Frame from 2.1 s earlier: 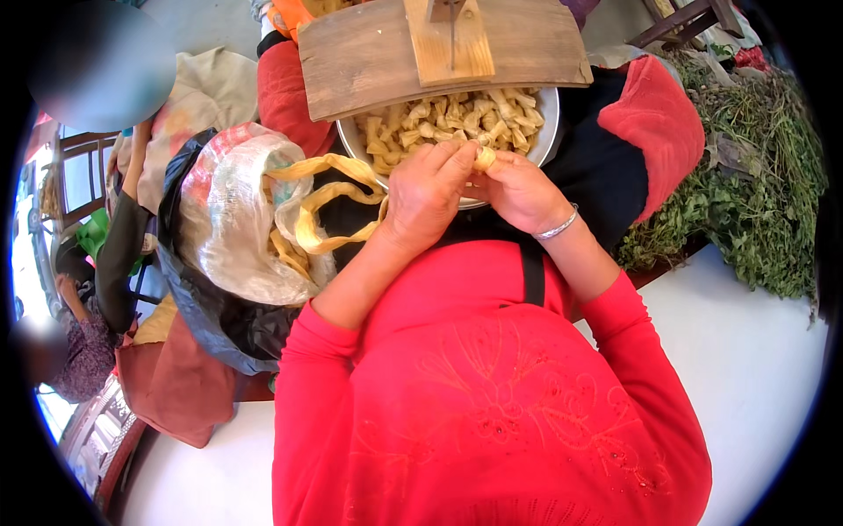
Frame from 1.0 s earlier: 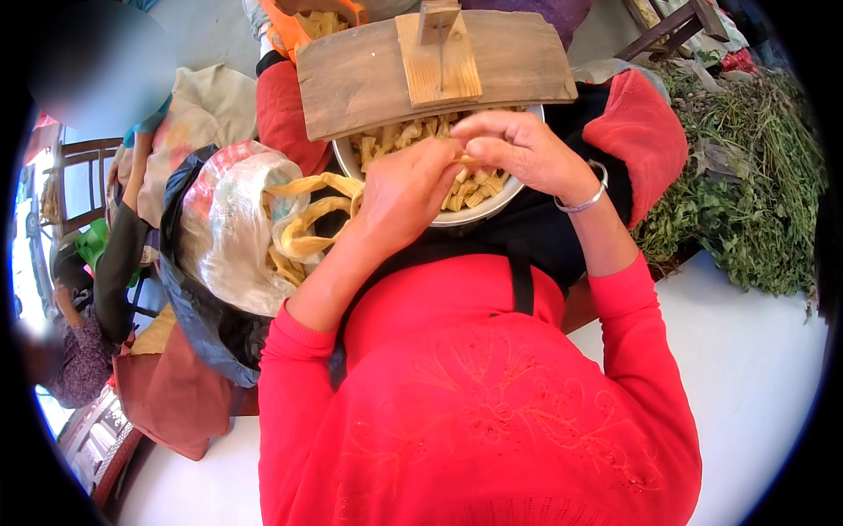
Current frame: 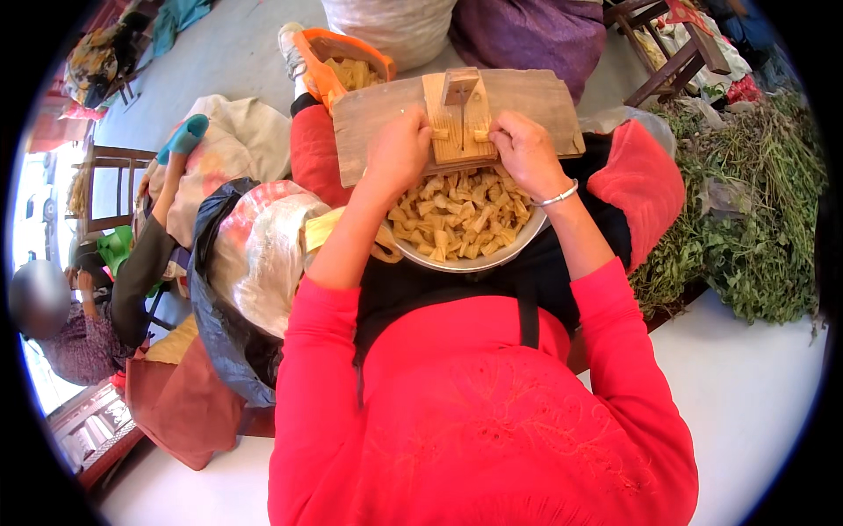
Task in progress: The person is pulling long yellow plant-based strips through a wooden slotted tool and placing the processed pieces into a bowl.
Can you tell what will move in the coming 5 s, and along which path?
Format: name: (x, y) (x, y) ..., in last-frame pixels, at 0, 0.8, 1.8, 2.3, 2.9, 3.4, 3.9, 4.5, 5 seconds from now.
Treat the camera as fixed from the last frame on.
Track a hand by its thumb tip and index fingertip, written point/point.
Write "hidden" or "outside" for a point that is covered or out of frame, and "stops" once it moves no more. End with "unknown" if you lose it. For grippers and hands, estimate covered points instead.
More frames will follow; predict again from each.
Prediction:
long yellow tofu-skin strip: (441, 134) (490, 217) (484, 221) (484, 204) (479, 209) (470, 193) (459, 136) (439, 160) (463, 221)
left hand: (424, 132)/(420, 130) (473, 184)/(490, 197) (487, 236)/(486, 207) (474, 210)/(490, 213) (478, 220)/(473, 212) (454, 196)/(450, 203) (439, 131)/(445, 134) (419, 154)/(417, 158) (447, 213)/(448, 219)
right hand: (494, 135)/(493, 134) (485, 214)/(460, 218) (480, 224)/(469, 224) (490, 200)/(491, 198) (487, 208)/(479, 198) (520, 168)/(511, 152) (495, 133)/(489, 134) (476, 166)/(475, 150) (479, 215)/(500, 220)

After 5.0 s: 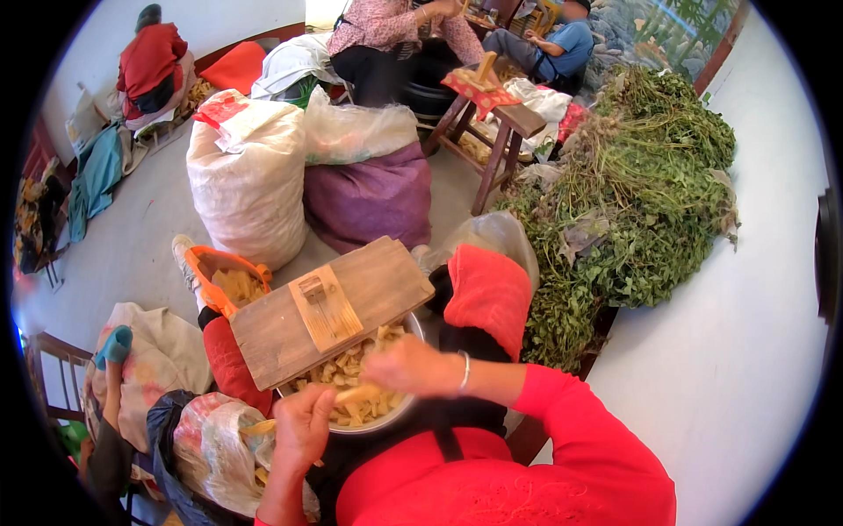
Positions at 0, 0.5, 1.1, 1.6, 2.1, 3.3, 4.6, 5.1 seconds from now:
long yellow tofu-skin strip: (353, 393) (363, 347) (376, 377) (362, 363) (358, 379) (320, 338) (360, 369) (370, 389)
left hand: (337, 393)/(341, 396) (368, 375)/(370, 349) (370, 388)/(366, 370) (360, 365)/(364, 367) (351, 395)/(347, 393) (304, 332)/(303, 334) (366, 389)/(368, 379) (379, 398)/(367, 373)
right hand: (364, 383)/(381, 381) (360, 350)/(345, 338) (372, 373)/(366, 387) (368, 369)/(364, 365) (372, 344)/(365, 326) (356, 331)/(355, 328) (364, 371)/(362, 362) (368, 389)/(358, 386)

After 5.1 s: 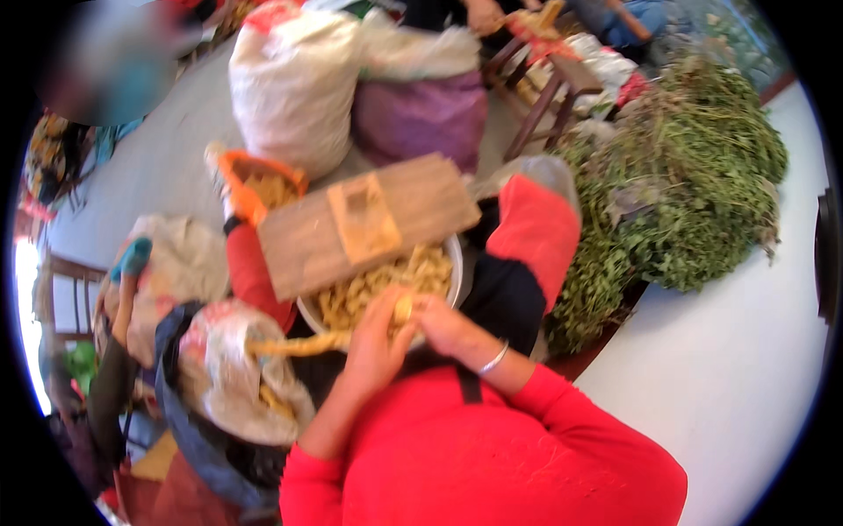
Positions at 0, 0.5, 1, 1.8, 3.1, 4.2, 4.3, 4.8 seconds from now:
long yellow tofu-skin strip: (400, 310) (403, 302) (391, 297) (367, 224) (406, 262) (398, 287) (389, 312) (401, 288)
left hand: (408, 320)/(402, 291) (386, 312)/(397, 317) (385, 300)/(381, 297) (352, 228)/(350, 232) (414, 287)/(417, 268) (393, 295)/(402, 297) (388, 319)/(397, 328) (395, 306)/(393, 297)
right hand: (398, 310)/(387, 306) (403, 287)/(400, 280) (398, 292)/(395, 290) (390, 220)/(389, 218) (404, 262)/(396, 247) (402, 287)/(403, 283) (393, 283)/(394, 280) (414, 278)/(421, 279)

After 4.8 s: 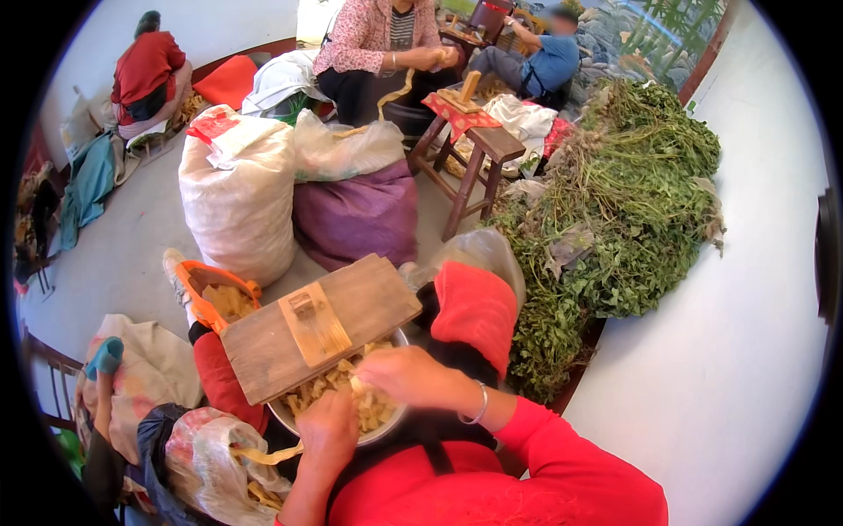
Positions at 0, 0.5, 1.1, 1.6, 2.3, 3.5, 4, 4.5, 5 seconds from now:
long yellow tofu-skin strip: (356, 385) (381, 367) (362, 382) (330, 344) (312, 372) (358, 364) (363, 398) (357, 388) (351, 391)
left hand: (354, 402)/(350, 394) (363, 380)/(359, 376) (359, 391)/(354, 385) (313, 351)/(316, 351) (326, 373)/(327, 371) (362, 384)/(362, 383) (363, 405)/(359, 388) (352, 399)/(365, 407) (349, 399)/(343, 400)
right hand: (365, 375)/(371, 375) (400, 360)/(410, 358) (371, 374)/(365, 377) (347, 335)/(343, 335) (327, 371)/(328, 366) (360, 361)/(361, 355) (362, 393)/(352, 400) (356, 379)/(355, 376) (354, 380)/(350, 380)

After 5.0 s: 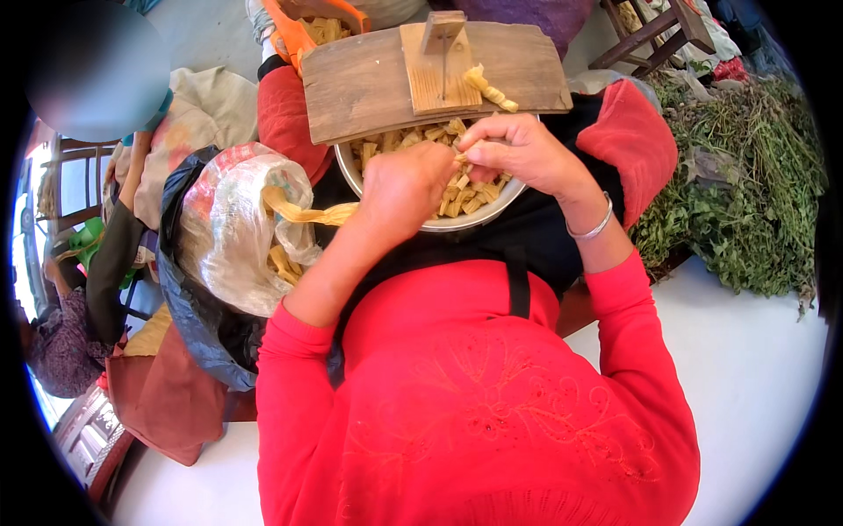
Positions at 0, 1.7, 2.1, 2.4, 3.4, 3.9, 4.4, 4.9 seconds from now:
long yellow tofu-skin strip: (460, 158) (393, 185) (495, 117) (472, 139) (431, 188) (468, 150) (461, 168) (462, 139)
left hand: (452, 167)/(444, 166) (630, 267)/(625, 229) (499, 142)/(514, 131) (460, 155)/(463, 143) (420, 203)/(420, 199) (450, 166)/(448, 162) (457, 178)/(454, 180) (440, 128)/(438, 135)
right hand: (473, 146)/(464, 145) (563, 256)/(550, 238) (489, 108)/(483, 89) (469, 135)/(480, 140) (516, 116)/(506, 111) (488, 149)/(492, 136) (480, 163)/(472, 147) (486, 140)/(476, 126)

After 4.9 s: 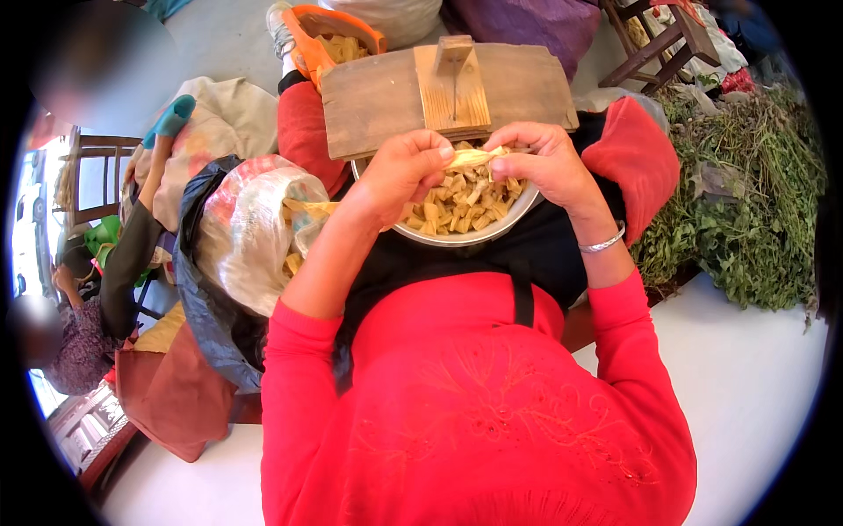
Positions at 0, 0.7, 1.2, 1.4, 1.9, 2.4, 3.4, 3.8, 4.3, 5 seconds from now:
long yellow tofu-skin strip: (469, 158) (427, 96) (478, 194) (509, 333) (485, 171) (471, 195) (467, 175) (457, 110) (420, 124) (551, 304)
knotted yellow tofu-skin piece: hidden (479, 103) (482, 122) (482, 122) (482, 122) (482, 122) (482, 122) hidden hidden hidden
left hand: (449, 147)/(447, 154) (416, 94)/(409, 98) (461, 189)/(447, 199) (518, 255)/(512, 253) (480, 198)/(482, 189) (475, 208)/(473, 179) (461, 181)/(458, 178) (430, 109)/(438, 118) (412, 119)/(407, 123) (551, 221)/(539, 214)
right hand: (492, 159)/(482, 145) (486, 102)/(484, 96) (489, 176)/(503, 184) (529, 345)/(507, 350) (487, 176)/(484, 163) (470, 197)/(454, 195) (478, 167)/(472, 166) (487, 106)/(483, 106) (477, 141)/(478, 133) (531, 336)/(511, 308)

